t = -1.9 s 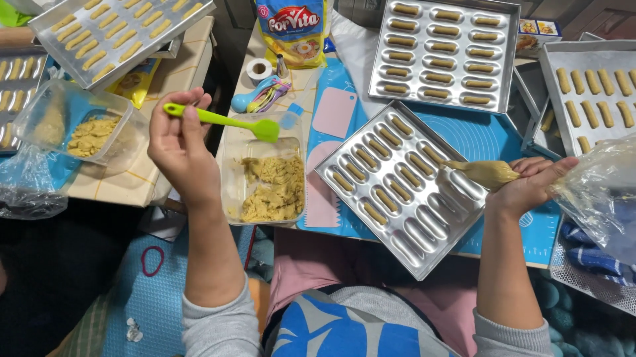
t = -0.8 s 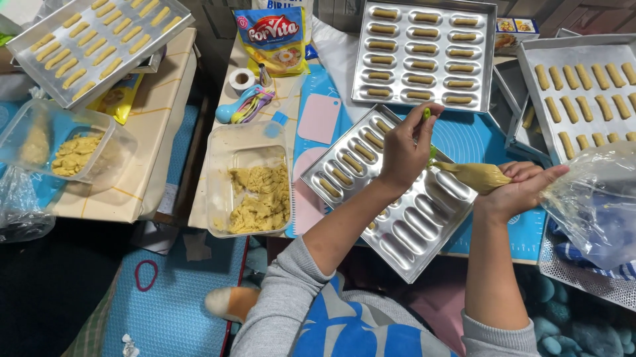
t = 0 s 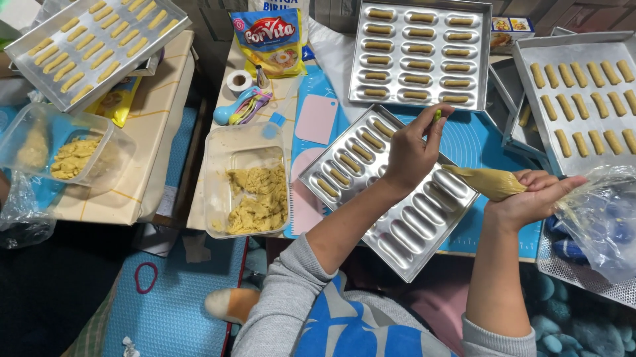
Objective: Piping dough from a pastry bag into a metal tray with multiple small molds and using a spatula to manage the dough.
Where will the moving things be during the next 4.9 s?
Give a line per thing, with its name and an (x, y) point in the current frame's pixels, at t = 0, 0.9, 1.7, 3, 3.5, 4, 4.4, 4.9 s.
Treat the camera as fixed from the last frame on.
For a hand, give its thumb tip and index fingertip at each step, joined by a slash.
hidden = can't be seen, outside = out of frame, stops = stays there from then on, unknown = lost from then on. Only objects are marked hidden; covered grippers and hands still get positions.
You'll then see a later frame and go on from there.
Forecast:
green silicone spatula: (436, 119) (209, 157) (209, 145) stops
clear piping bag of dough: (542, 193) (528, 201) (528, 217) (449, 240) (447, 244) (447, 240) (454, 247) (469, 289)
left hand: (443, 122)/(451, 107) (187, 137)/(188, 126) (356, 226)/(357, 246) (387, 176)/(393, 196) (437, 217)/(426, 213) (430, 214)/(422, 209) (401, 197)/(406, 208) (429, 238)/(437, 242)
right hand: (583, 187)/(541, 196) (578, 198)/(539, 205) (575, 213)/(537, 225) (439, 238)/(443, 230) (436, 247)/(434, 243) (434, 247)/(432, 239) (437, 244)/(435, 238) (498, 286)/(447, 281)

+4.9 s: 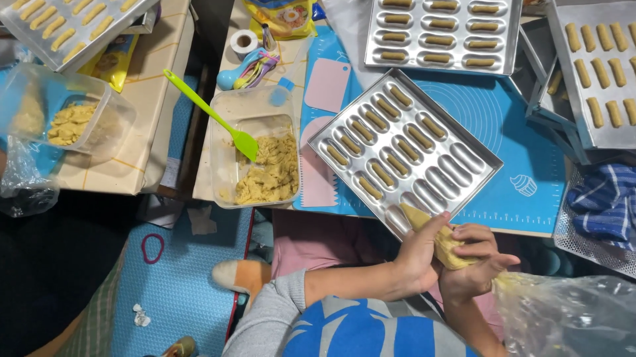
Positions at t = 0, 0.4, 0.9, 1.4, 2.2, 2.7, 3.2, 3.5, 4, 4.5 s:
clear piping bag of dough: (482, 270) (538, 253) (472, 229) (292, 195) (259, 203) (257, 203) stops
partly filled metal mold tray: (404, 159) (404, 159) (404, 159) (402, 161) (432, 164) (435, 163) (452, 170) (453, 169) (420, 178) (447, 178)
left hand: (443, 217)/(450, 221) (458, 259)/(454, 235) (408, 198)/(415, 186) (242, 146)/(251, 129) (233, 138)/(250, 123) (230, 139)/(248, 124) stops
right hand: (515, 268)/(459, 261) (572, 236)/(540, 248) (463, 231)/(463, 212) (417, 245)/(404, 246) (448, 232)/(428, 232) (457, 223)/(452, 228) (463, 235)/(452, 249) (414, 239)/(405, 233) (438, 264)/(429, 251) (519, 252)/(496, 231)

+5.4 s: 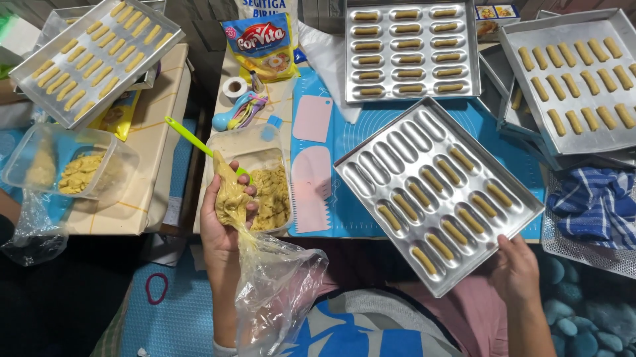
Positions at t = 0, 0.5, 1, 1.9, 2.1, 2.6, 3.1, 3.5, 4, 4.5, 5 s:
clear piping bag of dough: (245, 236) (245, 236) (346, 174) (449, 223) (445, 225) (457, 226) (453, 229) (449, 222) (438, 210) (447, 219) (449, 214)
partly filled metal mold tray: (437, 193) (424, 188) (420, 183) stops
left hand: (218, 178)/(234, 162) (216, 177)/(232, 163) (268, 149)/(277, 132) (417, 186)/(405, 192) (424, 192)/(409, 193) (404, 177)/(399, 186) (387, 185)/(398, 200) (387, 188)/(390, 205) (379, 182)/(383, 196) (393, 185)/(392, 197) (390, 182)/(394, 193)
right hand: (503, 240)/(497, 224) (500, 201)/(494, 184) (497, 196)/(500, 193) (411, 220)/(412, 213) (407, 219)/(408, 213) (435, 214)/(436, 217) (468, 206)/(423, 217) (463, 200)/(420, 219) (429, 220)/(437, 233) (469, 284)/(474, 277) (436, 244)/(452, 238)

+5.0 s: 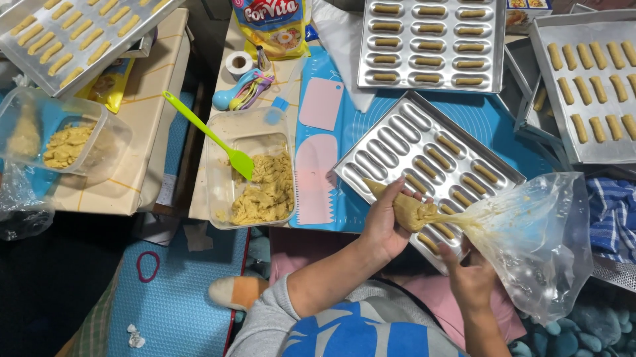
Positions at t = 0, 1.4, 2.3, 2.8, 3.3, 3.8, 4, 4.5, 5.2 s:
clear piping bag of dough: (459, 219) (446, 185) (453, 194) (461, 201) (461, 206) (463, 206) (463, 206) (462, 209) (457, 214)
left hand: (400, 181)/(403, 192) (375, 168)/(377, 181) (376, 177)/(381, 191) (382, 174)/(391, 188) (378, 190)/(393, 183) (380, 190)/(389, 188) (379, 189)/(389, 188) (379, 193)/(390, 193) (382, 198)/(399, 202)
right hand: (440, 247)/(457, 241) (444, 166)/(409, 196) (456, 175)/(418, 203) (473, 187)/(430, 212) (474, 189)/(432, 215) (471, 188)/(431, 216) (469, 186)/(429, 215) (468, 188)/(427, 218) (453, 191)/(423, 210)

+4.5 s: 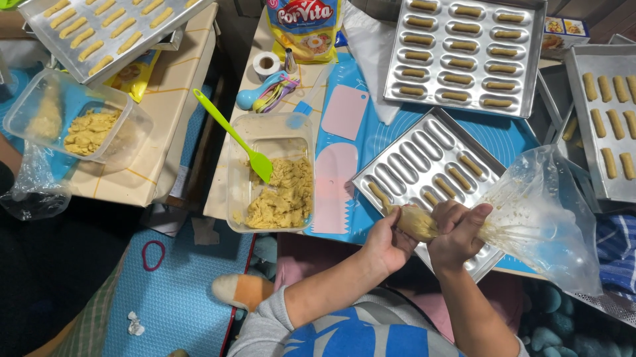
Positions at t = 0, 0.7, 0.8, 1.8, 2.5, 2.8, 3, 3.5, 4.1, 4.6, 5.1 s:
green silicone spatula: (234, 135) (234, 135) (234, 135) (225, 133) (381, 182) (381, 183) (391, 188) (389, 186) (362, 171) stops
clear piping bag of dough: (481, 231) (476, 236) (477, 239) (480, 236) (489, 242) (502, 257) (512, 261) (518, 261) (494, 214) (473, 199) (468, 193)
left hand: (394, 205)/(404, 206) (396, 210)/(413, 216) (389, 229)/(410, 239) (198, 108)/(198, 94) (377, 166)/(379, 151) (379, 172)/(378, 155) (390, 181)/(391, 164) (393, 178)/(395, 161) (357, 159)/(356, 138) (364, 152)/(364, 133) (360, 161)/(358, 142)
right hand: (493, 213)/(446, 238) (479, 214)/(443, 230) (488, 217)/(450, 232) (495, 216)/(454, 231) (504, 227)/(463, 238) (529, 243)/(487, 249) (543, 249)/(498, 256) (549, 250)/(504, 255) (508, 196)/(463, 211) (481, 177)/(443, 199) (476, 172)/(439, 195)

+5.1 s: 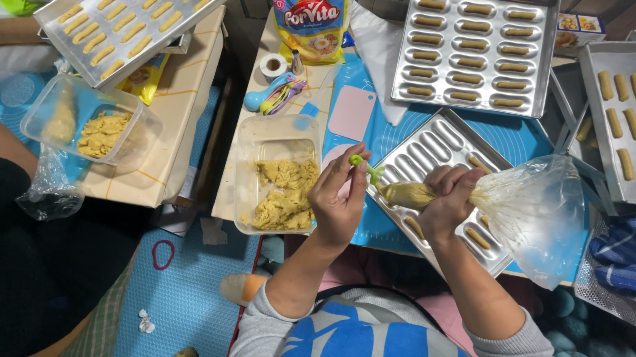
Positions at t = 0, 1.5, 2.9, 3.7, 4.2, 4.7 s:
green silicone spatula: (369, 170) (336, 217) (383, 212) (371, 204) (367, 200) (364, 199)
clear piping bag of dough: (477, 194) (522, 197) (505, 195) (496, 186) (479, 181) (476, 181)
left hand: (365, 162)/(363, 143) (294, 247)/(306, 251) (378, 213)/(370, 235) (362, 205)/(358, 226) (359, 200)/(354, 223) (358, 201)/(352, 222)
right hand: (486, 172)/(447, 196) (551, 177)/(512, 199) (518, 172)/(482, 195) (509, 164)/(471, 187) (486, 157)/(452, 181) (483, 154)/(449, 178)

